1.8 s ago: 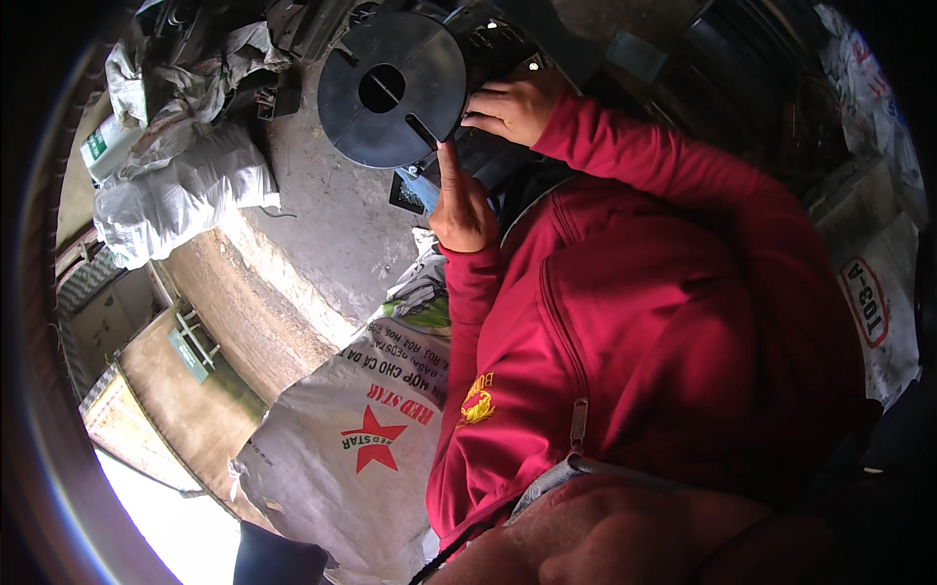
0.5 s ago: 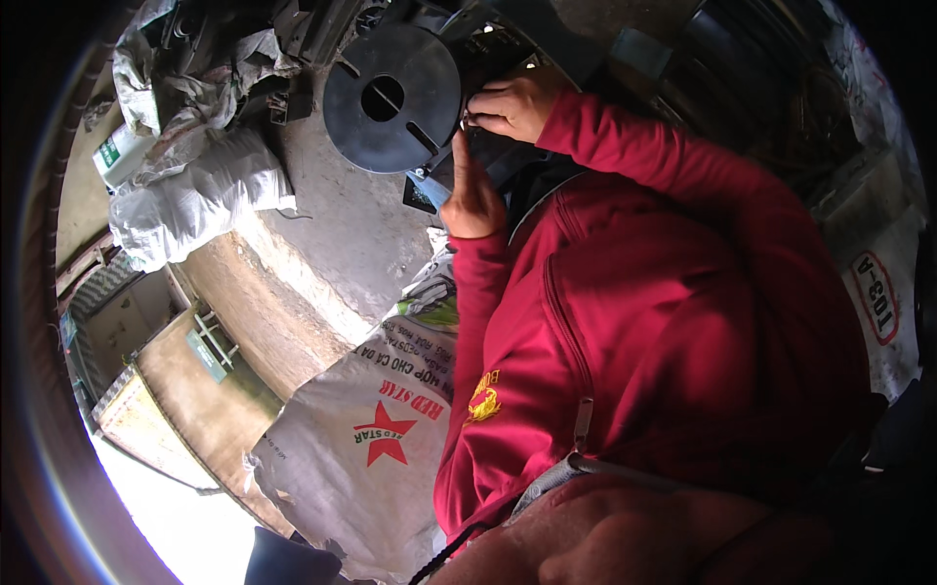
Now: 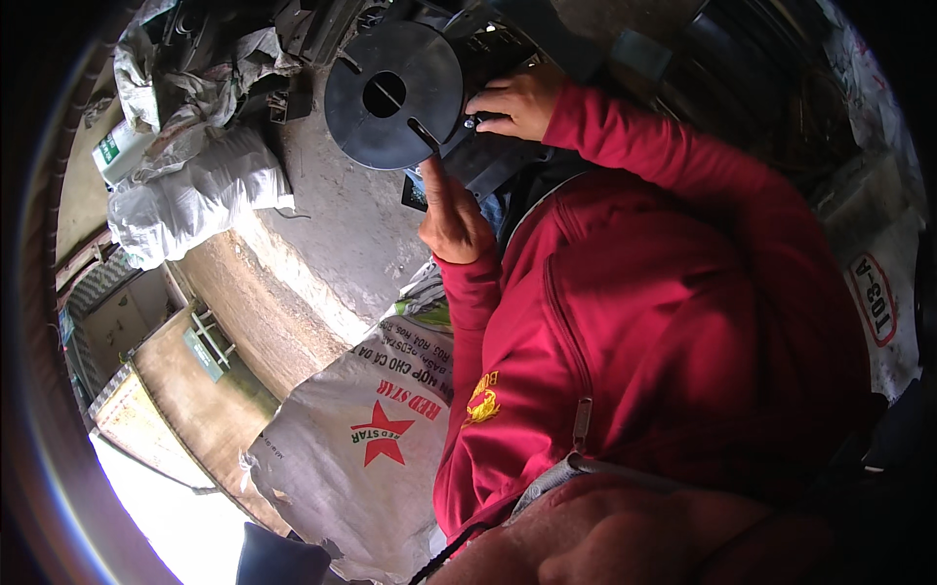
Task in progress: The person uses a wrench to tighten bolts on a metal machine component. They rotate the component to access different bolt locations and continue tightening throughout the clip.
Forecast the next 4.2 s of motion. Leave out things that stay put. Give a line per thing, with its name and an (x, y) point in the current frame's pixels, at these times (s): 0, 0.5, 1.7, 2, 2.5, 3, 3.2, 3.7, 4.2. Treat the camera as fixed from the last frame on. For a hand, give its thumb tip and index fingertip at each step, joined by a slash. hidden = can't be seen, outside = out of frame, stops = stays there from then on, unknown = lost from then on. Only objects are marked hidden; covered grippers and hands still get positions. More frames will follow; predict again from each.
small silver wrench: (436, 154) (463, 131) (439, 153) (430, 148) (434, 152) (432, 151) (433, 144) (434, 152) (433, 158)
left hand: (451, 184)/(420, 152) (463, 179)/(445, 147) (460, 184)/(435, 153) (464, 174)/(438, 145) (461, 176)/(437, 144) (465, 176)/(436, 145) (456, 187)/(428, 156) (450, 192)/(425, 157) (463, 182)/(438, 152)

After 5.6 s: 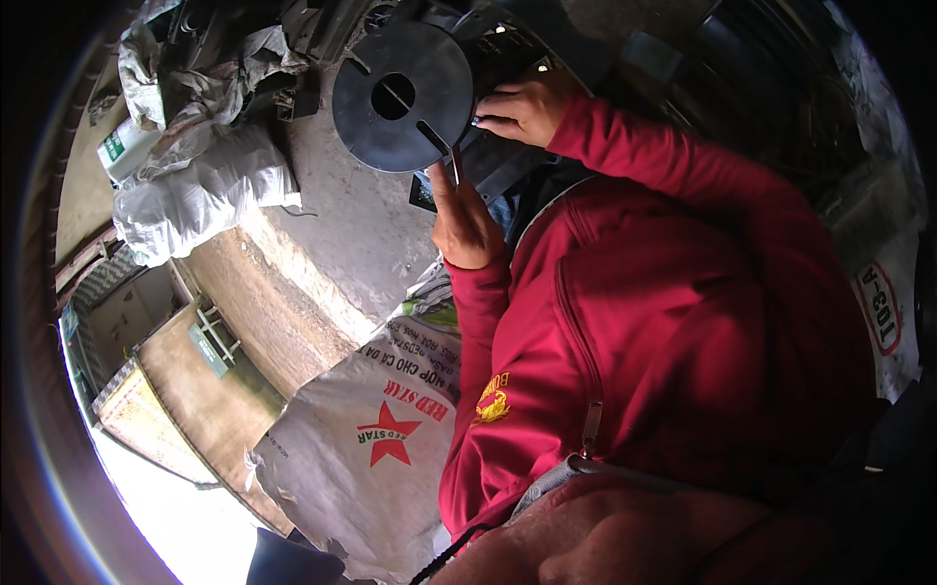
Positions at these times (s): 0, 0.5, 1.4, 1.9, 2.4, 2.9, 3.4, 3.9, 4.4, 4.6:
small silver wrench: (454, 170) (467, 132) (445, 156) (457, 141) (468, 135) (461, 139) (460, 141) (451, 152) (475, 131) (444, 164)
left hand: (462, 185)/(435, 153) (473, 168)/(454, 134) (466, 180)/(446, 145) (469, 180)/(441, 149) (470, 172)/(451, 139) (469, 175)/(445, 143) (464, 173)/(445, 138) (465, 184)/(436, 151) (479, 180)/(460, 147) (458, 187)/(438, 159)
right hand: (482, 124)/(478, 113) (482, 129)/(479, 117) (481, 123)/(478, 112) (481, 121)/(477, 110) (487, 129)/(476, 112) (492, 126)/(480, 110) (489, 127)/(481, 108) (480, 127)/(476, 115) (483, 128)/(480, 115) (505, 124)/(497, 93)

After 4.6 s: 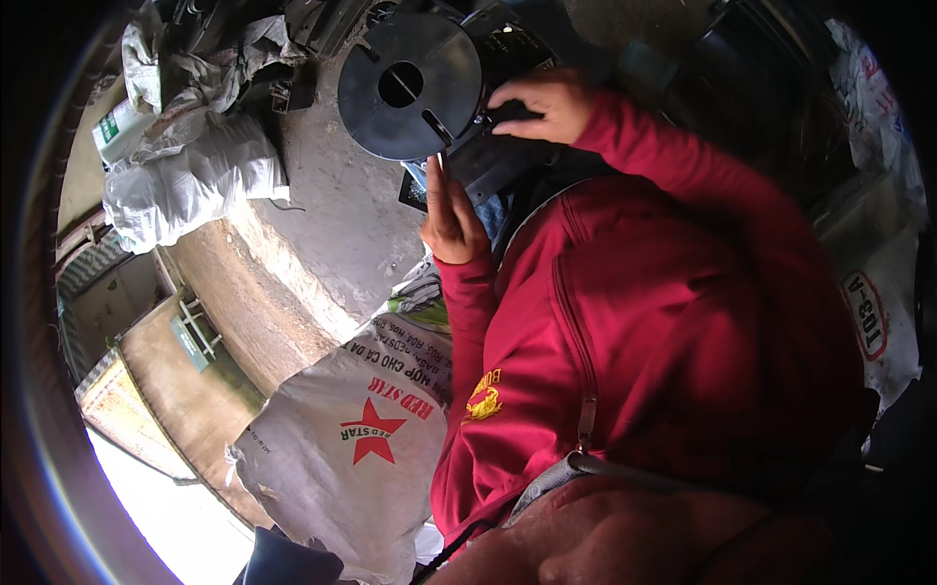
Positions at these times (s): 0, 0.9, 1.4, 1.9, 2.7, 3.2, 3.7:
small silver wrench: (441, 161) (445, 117) (435, 131) (466, 115) (468, 123) (460, 155) (459, 150)
black metal machine component with slotted disc: (442, 98) (454, 84) (453, 88) (448, 88) (454, 91) (459, 89) (460, 85)
left hand: (453, 185)/(436, 156) (454, 170)/(435, 131) (454, 169)/(430, 141) (460, 163)/(461, 125) (467, 168)/(457, 129) (474, 183)/(468, 171) (475, 179)/(476, 163)
right hand: (504, 125)/(499, 94) (538, 87)/(491, 21) (543, 88)/(494, 17) (538, 88)/(490, 21) (542, 91)/(497, 25) (555, 71)/(526, 4) (499, 115)/(488, 98)

